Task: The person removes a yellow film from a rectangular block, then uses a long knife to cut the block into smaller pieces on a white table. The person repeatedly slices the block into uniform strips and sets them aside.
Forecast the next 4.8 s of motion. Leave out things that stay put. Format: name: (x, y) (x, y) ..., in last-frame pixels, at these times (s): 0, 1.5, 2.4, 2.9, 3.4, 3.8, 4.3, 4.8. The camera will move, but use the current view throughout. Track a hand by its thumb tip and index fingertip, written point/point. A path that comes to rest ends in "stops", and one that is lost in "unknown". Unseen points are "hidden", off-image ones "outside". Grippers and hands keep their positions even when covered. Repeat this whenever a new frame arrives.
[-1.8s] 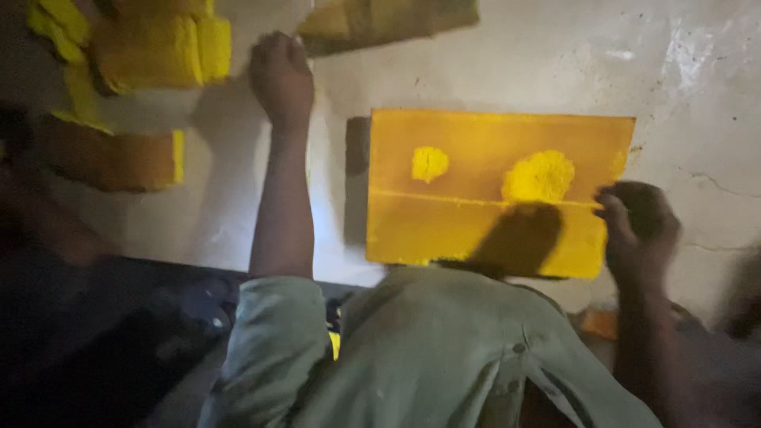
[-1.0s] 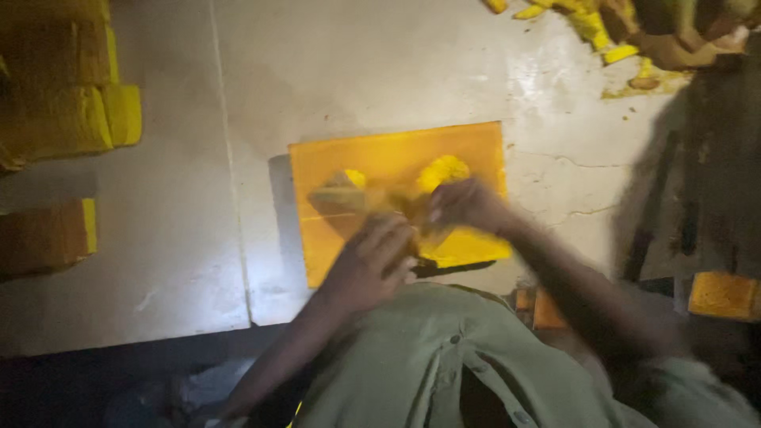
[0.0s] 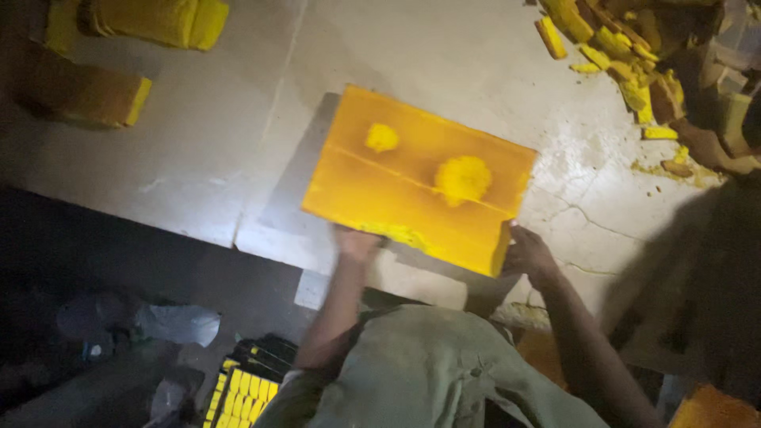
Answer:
large rectangular yellow cake slab: (420, 178) (458, 105) (458, 105) (458, 105) (454, 112) (438, 208) stops
long knife: (662, 299) (662, 299) (662, 299) (662, 299) (662, 299) (656, 294) (648, 287) (518, 234)
left hand: (336, 198)/(362, 179) (457, 242)/(448, 211) (350, 105)/(351, 82) unknown
right hand: (512, 227)/(500, 232) (523, 349)/(523, 336) (446, 235)/(458, 200) (573, 216)/(623, 207) (500, 76)/(521, 63) (504, 198)/(531, 173) (603, 312)/(622, 313) (487, 280)/(504, 274)

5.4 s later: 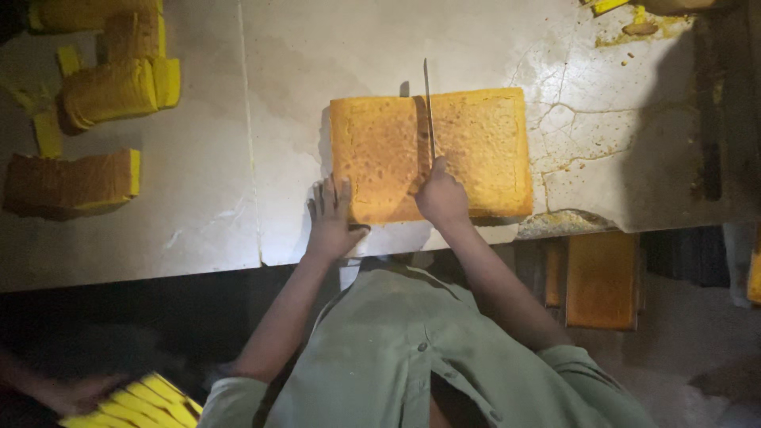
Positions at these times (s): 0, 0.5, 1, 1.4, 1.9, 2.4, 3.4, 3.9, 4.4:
long knife: (429, 128) (434, 128) (431, 107) (439, 176) (446, 214) (388, 114) (387, 187) (401, 208) (488, 114)
left hand: (369, 233)/(347, 177) (421, 229)/(416, 175) (419, 223)/(418, 168) (423, 221)/(420, 164) (417, 225)/(417, 171) (373, 235)/(360, 184) (381, 224)/(361, 169) (379, 227)/(357, 171) (376, 233)/(357, 180)
right hand: (423, 187)/(440, 164) (426, 190)/(440, 172) (405, 135)/(428, 116) (431, 204)/(443, 177) (449, 258)/(461, 231) (384, 169)/(396, 151) (386, 220)/(398, 192) (409, 269)/(418, 250) (486, 176)/(502, 150)

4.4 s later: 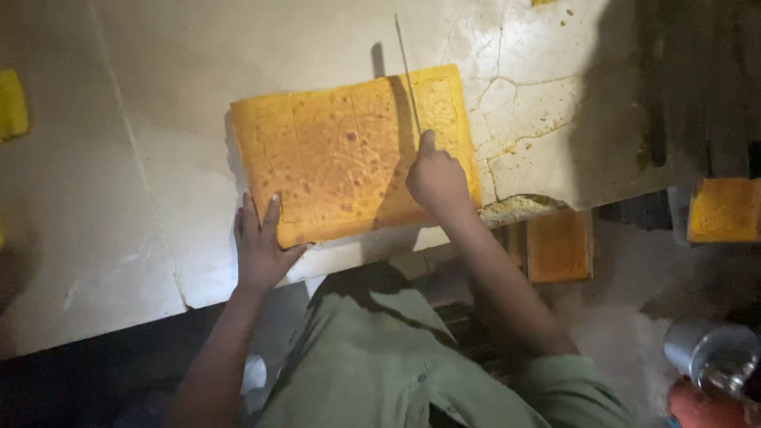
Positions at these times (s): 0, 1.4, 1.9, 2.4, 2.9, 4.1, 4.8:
large rectangular yellow cake slab: (354, 155) (354, 155) (353, 168) (430, 122) (565, 81) stops
long knife: (413, 97) (443, 240) (431, 223) (513, 269) (451, 208) outside (467, 144)
narrow yellow cake block: hidden hidden hidden hidden hidden (441, 81) (389, 174)
left hand: (310, 249)/(274, 195) (413, 226)/(405, 169) (296, 213)/(277, 170) (382, 166)/(353, 127) (374, 148)/(368, 118) (300, 60)/(287, 10) (332, 164)/(311, 131)
right hand: (421, 168)/(434, 137) (451, 284)/(455, 257) (420, 292)/(435, 277) (485, 308)/(508, 296) (497, 237)/(492, 233) (456, 83)/(466, 90) (460, 205)/(459, 192)

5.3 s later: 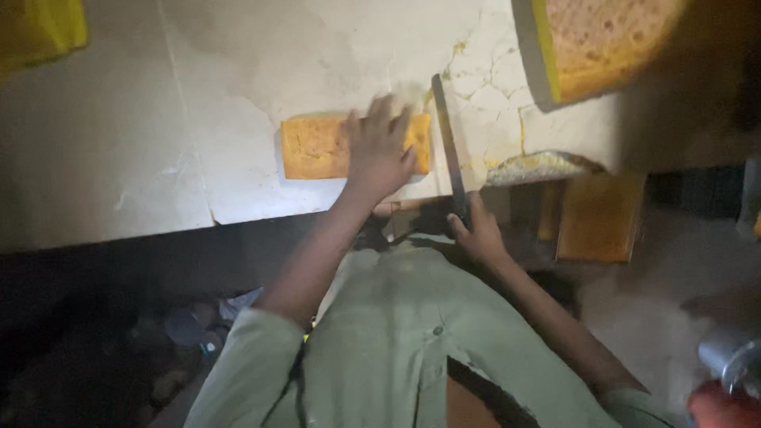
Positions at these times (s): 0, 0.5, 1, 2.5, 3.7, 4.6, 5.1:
long knife: (452, 155) (430, 127) (435, 191) (367, 80) (381, 206) (364, 138) (410, 163)
narrow yellow cake block: (354, 146) (346, 161) (346, 161) (346, 161) (346, 161) outside (275, 18)
thin yellow cake trimming: hidden hidden hidden hidden (366, 125) (378, 87) hidden
left hand: (408, 153)/(399, 112) (416, 151)/(407, 111) (417, 149)/(409, 109) (333, 163)/(321, 122) (347, 158)/(332, 113) (295, 0)/outside (332, 27)/outside
right hand: (450, 214)/(463, 199) (437, 194)/(446, 175) (441, 250)/(450, 243) (373, 149)/(385, 123) (386, 253)/(393, 236) (428, 140)/(426, 129) (450, 192)/(454, 185)

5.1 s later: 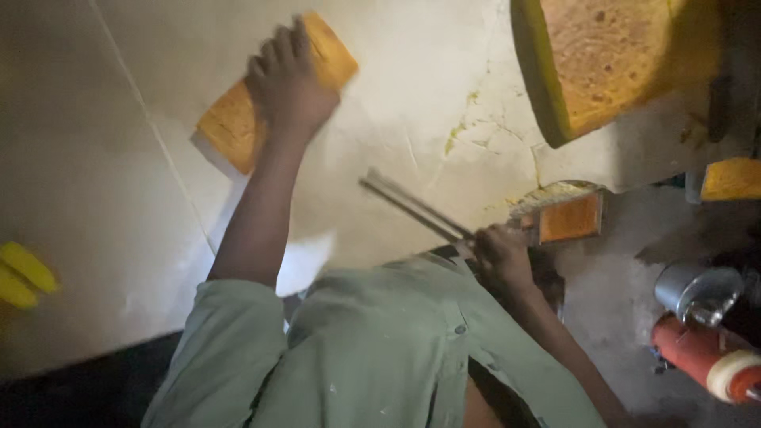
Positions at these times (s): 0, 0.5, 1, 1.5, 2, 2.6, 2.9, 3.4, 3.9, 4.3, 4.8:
long knife: (430, 212) (488, 160) (448, 196) (468, 244) (430, 159) (433, 167) (448, 227) (423, 158) (427, 193) (430, 224) (409, 161)
narrow yellow cake block: (276, 93) (396, 214) (379, 220) stops
left hand: (334, 90)/(297, 14) (431, 232)/(427, 177) (439, 206)/(428, 169) (439, 201)/(428, 167) (435, 198)/(421, 162) (431, 197)/(418, 161) (429, 201)/(414, 166) (425, 197)/(409, 163) (424, 202)/(406, 167) (417, 202)/(400, 169) (413, 197)/(396, 165)
right hand: (477, 236)/(480, 228) (514, 219)/(521, 207) (464, 265)/(474, 236) (477, 319)/(488, 281) (449, 234)/(455, 202) (444, 242)/(454, 213) (456, 297)/(467, 256) (437, 242)/(450, 203) (447, 269)/(454, 232) (438, 285)/(448, 259) (422, 243)/(434, 208)

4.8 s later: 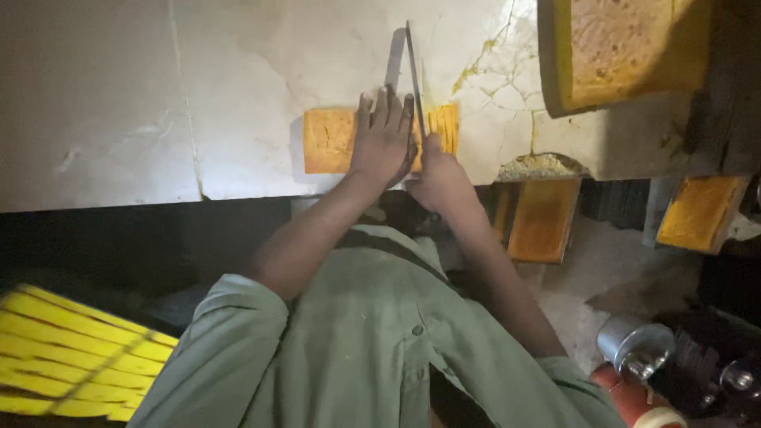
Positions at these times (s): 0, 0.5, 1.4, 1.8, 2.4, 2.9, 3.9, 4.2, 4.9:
long knife: (419, 97) (417, 142) (404, 92) (413, 165) (417, 189) (394, 120) (395, 153) (376, 88) (373, 93)
left hand: (414, 134)/(406, 96) (411, 140)/(401, 101) (402, 130)/(391, 94) (400, 140)/(390, 103) (395, 137)/(385, 101) (389, 132)/(378, 96) (384, 140)/(373, 99) (379, 135)/(370, 92) (372, 134)/(361, 93)
right hand: (411, 186)/(430, 154) (424, 215)/(433, 183) (400, 183)/(415, 147) (416, 241)/(429, 200) (416, 258)/(423, 222) (391, 215)/(408, 172) (404, 231)/(414, 204) (375, 183)/(393, 150) (378, 195)/(395, 154)

